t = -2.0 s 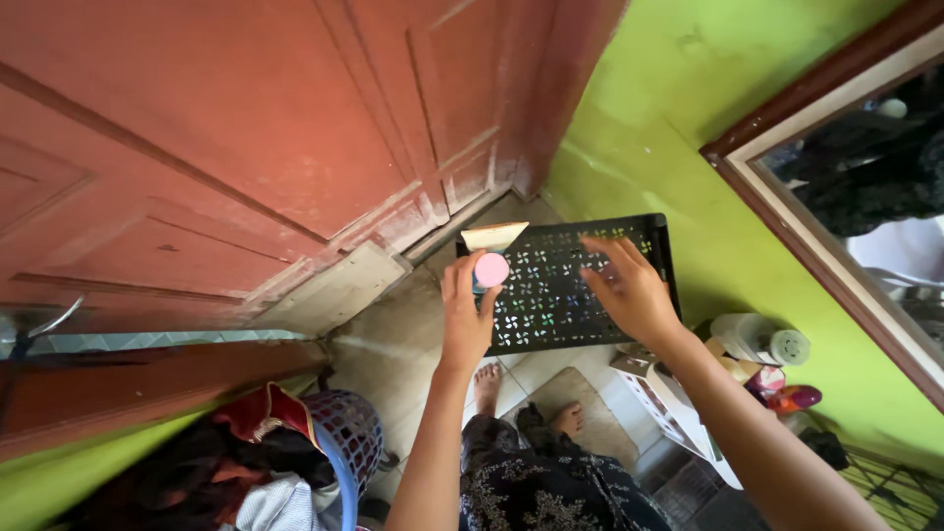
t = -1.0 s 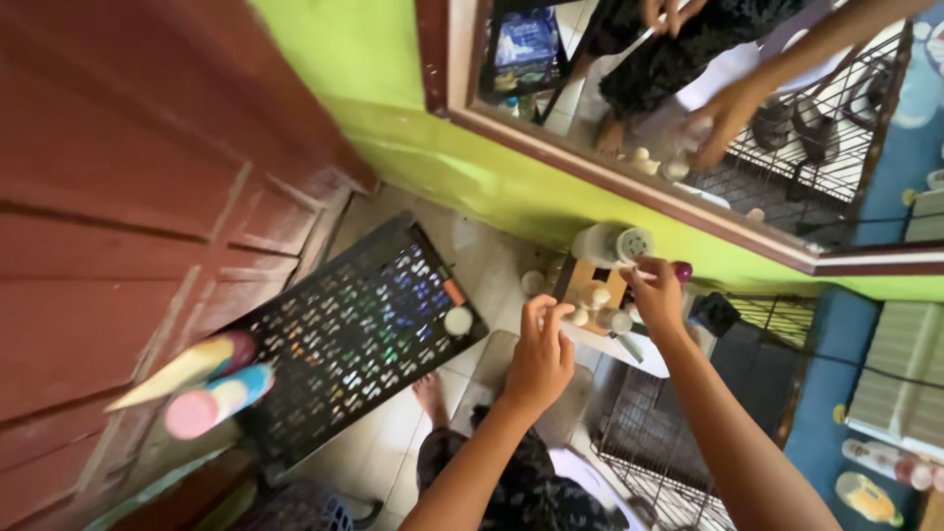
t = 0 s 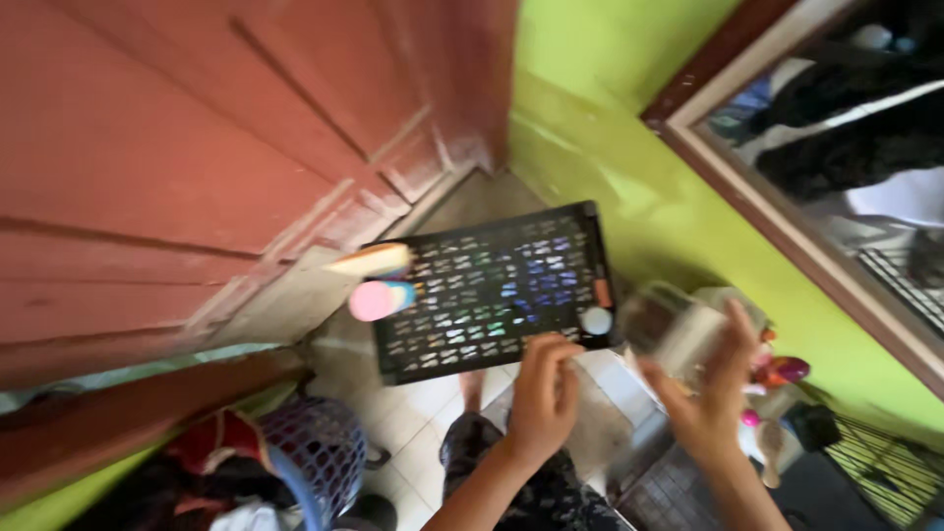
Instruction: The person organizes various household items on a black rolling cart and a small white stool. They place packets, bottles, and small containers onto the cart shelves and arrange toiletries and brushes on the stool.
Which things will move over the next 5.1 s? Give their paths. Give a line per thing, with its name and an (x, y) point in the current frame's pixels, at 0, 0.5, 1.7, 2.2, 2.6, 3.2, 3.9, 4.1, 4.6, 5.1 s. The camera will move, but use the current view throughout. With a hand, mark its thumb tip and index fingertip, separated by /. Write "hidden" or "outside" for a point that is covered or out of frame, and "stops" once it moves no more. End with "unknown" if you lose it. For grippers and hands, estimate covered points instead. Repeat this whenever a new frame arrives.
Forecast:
clear container with grey patterned lid: (676, 336) (451, 312) (403, 334) stops
amber bottle with white nozzle: (702, 356) (702, 356) (702, 356) (703, 356) (735, 332) (568, 238) (568, 224) stops
pink jar: (757, 353) (757, 353) (757, 353) (757, 353) (757, 353) (757, 353) (757, 353) (757, 353) (778, 359) (804, 388)
clear bottle with translucent cap: (711, 387) (711, 387) (711, 387) (711, 387) (711, 387) (711, 387) (711, 387) (711, 387) (711, 387) (689, 374)
left hand: (567, 365)/(575, 349) (355, 345)/(328, 321) (698, 390)/(705, 374) (662, 394)/(665, 386) (722, 370)/(742, 324) (607, 260)/(574, 209) (612, 270)/(562, 253) (719, 350)/(717, 342) (729, 379)/(731, 355) (756, 389)/(764, 385)
right hand: (641, 361)/(725, 308) (430, 351)/(449, 283) (758, 362)/(770, 350) (703, 367)/(720, 342) (727, 355)/(780, 313) (730, 296)/(741, 270) (769, 389)/(776, 384) (763, 359)/(784, 343) (772, 346)/(804, 344) (813, 394)/(845, 401)

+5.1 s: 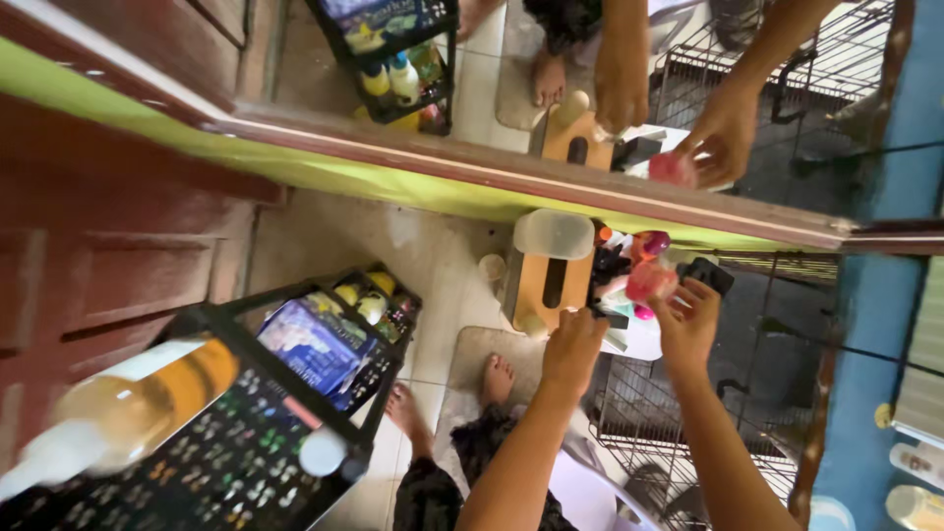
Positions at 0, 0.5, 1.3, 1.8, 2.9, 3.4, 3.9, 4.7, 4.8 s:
pink jar: (651, 283) (419, 350) hidden hidden (264, 409) stops
clear bottle with translucent cap: (498, 397) outside (154, 504) (221, 451) (204, 458) stops
small cream roll-on bottle: (531, 323) (531, 323) (531, 323) (531, 323) (521, 331) (482, 358) (305, 446) (287, 459) (287, 459)
left hand: (596, 336)/(600, 325) outside outside outside/(161, 465) (438, 473)/(437, 462) outside/(372, 515) outside (514, 481)/(500, 471) (524, 469)/(511, 461)
right hand: (652, 299)/(688, 281) (374, 469)/(383, 388) outside/(110, 509) outside (510, 362)/(512, 330) (454, 398)/(454, 367) outside (589, 289)/(604, 266) (595, 274)/(599, 251)

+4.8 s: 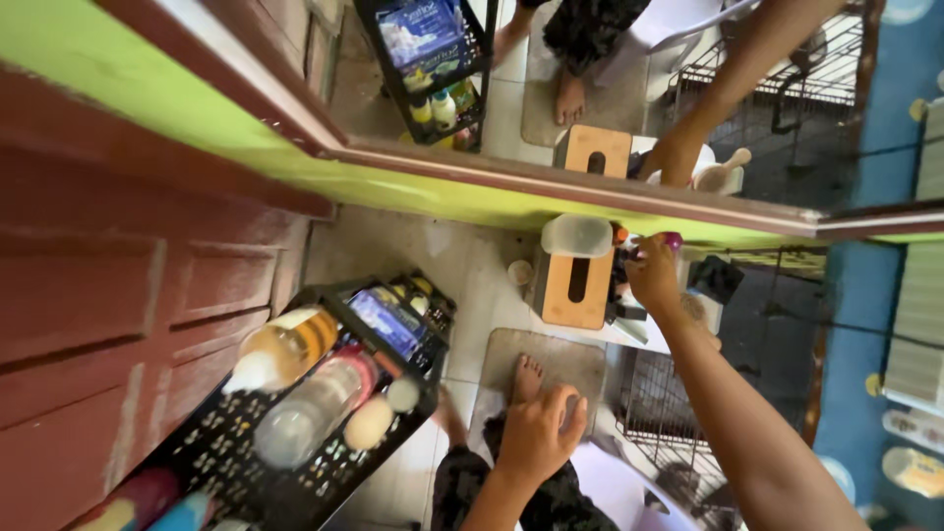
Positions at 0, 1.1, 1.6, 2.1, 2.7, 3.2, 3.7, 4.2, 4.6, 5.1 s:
small dark bottle with orange cap: (621, 236) (610, 260) (610, 281) (630, 320) (695, 352) (665, 313) (654, 306) stops
small dark box with gold top: hidden (594, 267) (591, 286) (598, 310) (636, 309) (657, 309) (680, 291) hidden hidden hidden
black square compact case: (715, 279) (715, 279) (715, 279) (715, 279) (715, 279) (715, 279) (729, 259) (699, 335) (542, 440) (259, 389)
left hand: (583, 406)/(572, 399) (609, 286)/(578, 261) (611, 284)/(591, 280) (608, 307)/(601, 307) (699, 346)/(679, 326) (667, 301)/(671, 295) (672, 309)/(674, 283) (684, 329)/(671, 309) outside/(457, 473) outside
right hand: (631, 261)/(635, 241) (611, 258)/(616, 255) (615, 278)/(616, 272) (627, 321)/(630, 313) (707, 348)/(702, 355) (663, 319)/(677, 318) (722, 252)/(771, 232) (701, 328)/(732, 295) outside/(477, 462) (171, 504)/(152, 435)

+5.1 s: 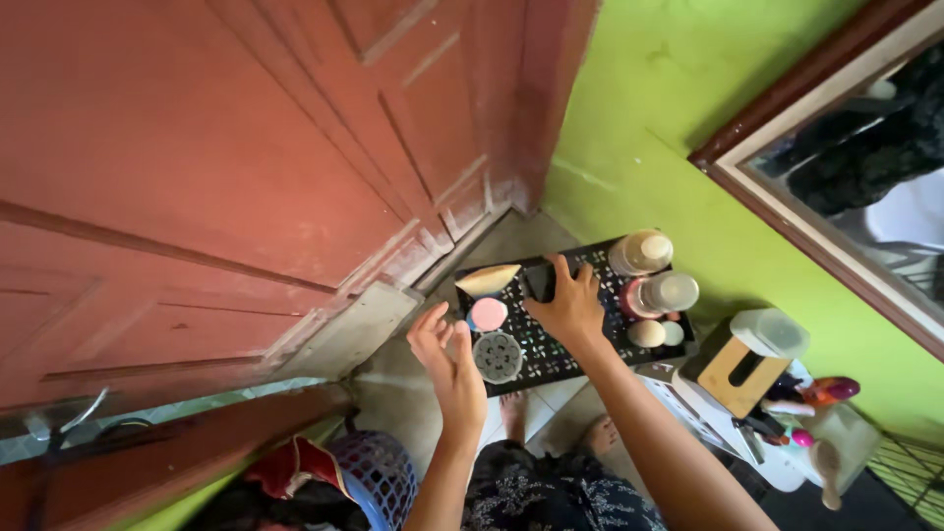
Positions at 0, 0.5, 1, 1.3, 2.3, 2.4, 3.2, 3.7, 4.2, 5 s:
black square compact case: (540, 280) (545, 293) (540, 298) (531, 295) (572, 299) (579, 304) (558, 286) hidden hidden hidden
blue-grey square compact case: hidden hidden hidden hidden (512, 282) (505, 292) (514, 277) (521, 291) (532, 296) (530, 306)
left hand: (462, 327)/(445, 306) (475, 329)/(466, 314) (451, 326)/(454, 312) (443, 322)/(447, 310) (554, 331)/(558, 305) (552, 298)/(545, 268) (540, 293)/(533, 267) (559, 342)/(562, 293) (475, 318)/(464, 299) (773, 399)/(784, 387)
right hand: (525, 305)/(552, 255) (541, 326)/(564, 257) (556, 322)/(544, 256) (545, 320)/(535, 252) (570, 334)/(586, 275) (583, 343)/(594, 282) (564, 315)/(574, 270) (551, 308)/(555, 282) (548, 304)/(555, 280) (738, 389)/(734, 375)

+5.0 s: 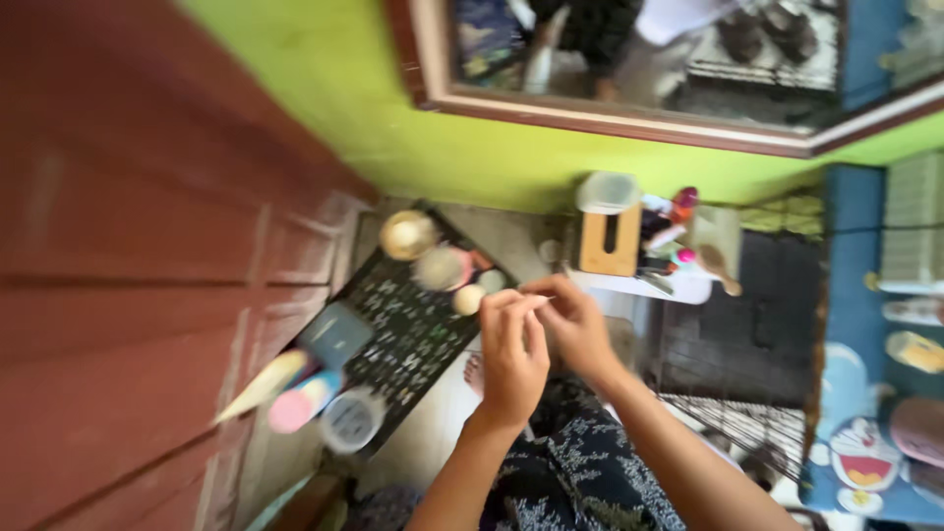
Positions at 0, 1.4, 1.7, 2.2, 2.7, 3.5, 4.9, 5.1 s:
red-orange bottle with purple cap: (683, 205) (726, 188) (710, 241) (426, 322) (393, 270) (389, 267) hidden hidden
dark blue claw hair clip: hidden hidden hidden hidden hidden hidden (701, 227) (724, 237)
left hand: (535, 314)/(536, 299) (657, 266)/(654, 247) (697, 260)/(686, 223) (446, 327)/(412, 312) (409, 278)/(375, 265) (406, 302)/(364, 298) (642, 277)/(640, 269) (645, 279)/(644, 271)
right hand: (538, 303)/(530, 290) (729, 202)/(740, 192) (711, 257)/(722, 237) (500, 341)/(488, 296) (528, 321)/(524, 282) (544, 316)/(542, 274) (707, 237)/(713, 232) (726, 244)/(741, 240)

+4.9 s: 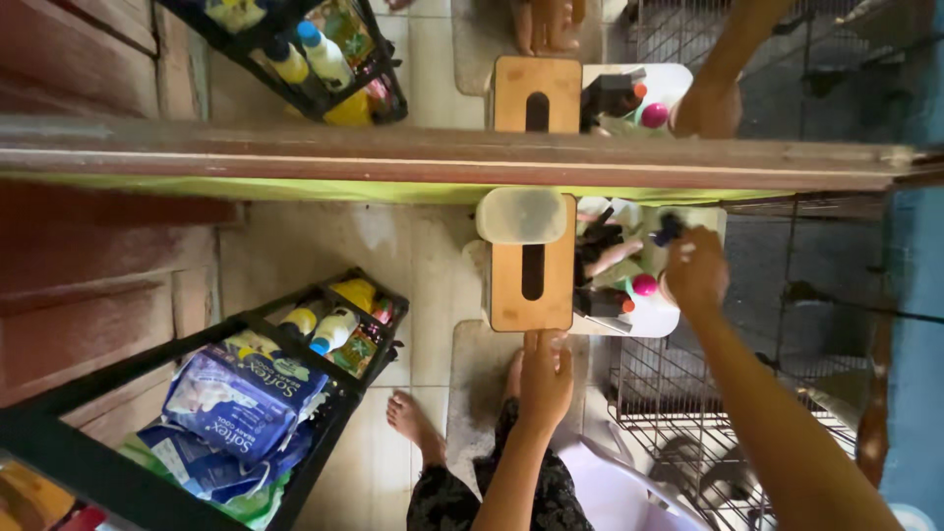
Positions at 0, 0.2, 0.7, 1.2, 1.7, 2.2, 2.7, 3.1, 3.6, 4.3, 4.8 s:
dark blue claw hair clip: (667, 230) (705, 244) (717, 235) stops
thin dark makeup pencil: hidden hidden hidden hidden hidden hidden (621, 268) (616, 261) (581, 292) (556, 359) (556, 340)
slim black makeup tube: hidden hidden hidden hidden hidden hidden (643, 231) (620, 247) (565, 279) (538, 344) (530, 340)
bunch of black makeup tubes: (597, 236) (597, 236) (597, 236) (597, 236) (597, 236) (606, 219) (663, 213) (650, 218) (641, 228) (613, 237) (613, 237)
left hand: (566, 353)/(564, 338) (571, 358)/(569, 343) (559, 373)/(558, 362) (556, 376)/(556, 366) (560, 378)/(561, 369) (566, 385)/(565, 375) (611, 292)/(604, 283) (621, 270)/(614, 242) (569, 299)/(570, 287) (542, 361)/(548, 354) (529, 352)/(548, 361)
right hand: (677, 249)/(687, 238) (709, 259)/(734, 249) (599, 259)/(608, 217) (596, 254)/(609, 211) (606, 242)/(611, 207) (605, 239)/(624, 204) (640, 223)/(633, 222) (629, 233)/(623, 230) (628, 235)/(629, 232) (585, 347)/(576, 349) (579, 356)/(573, 342)

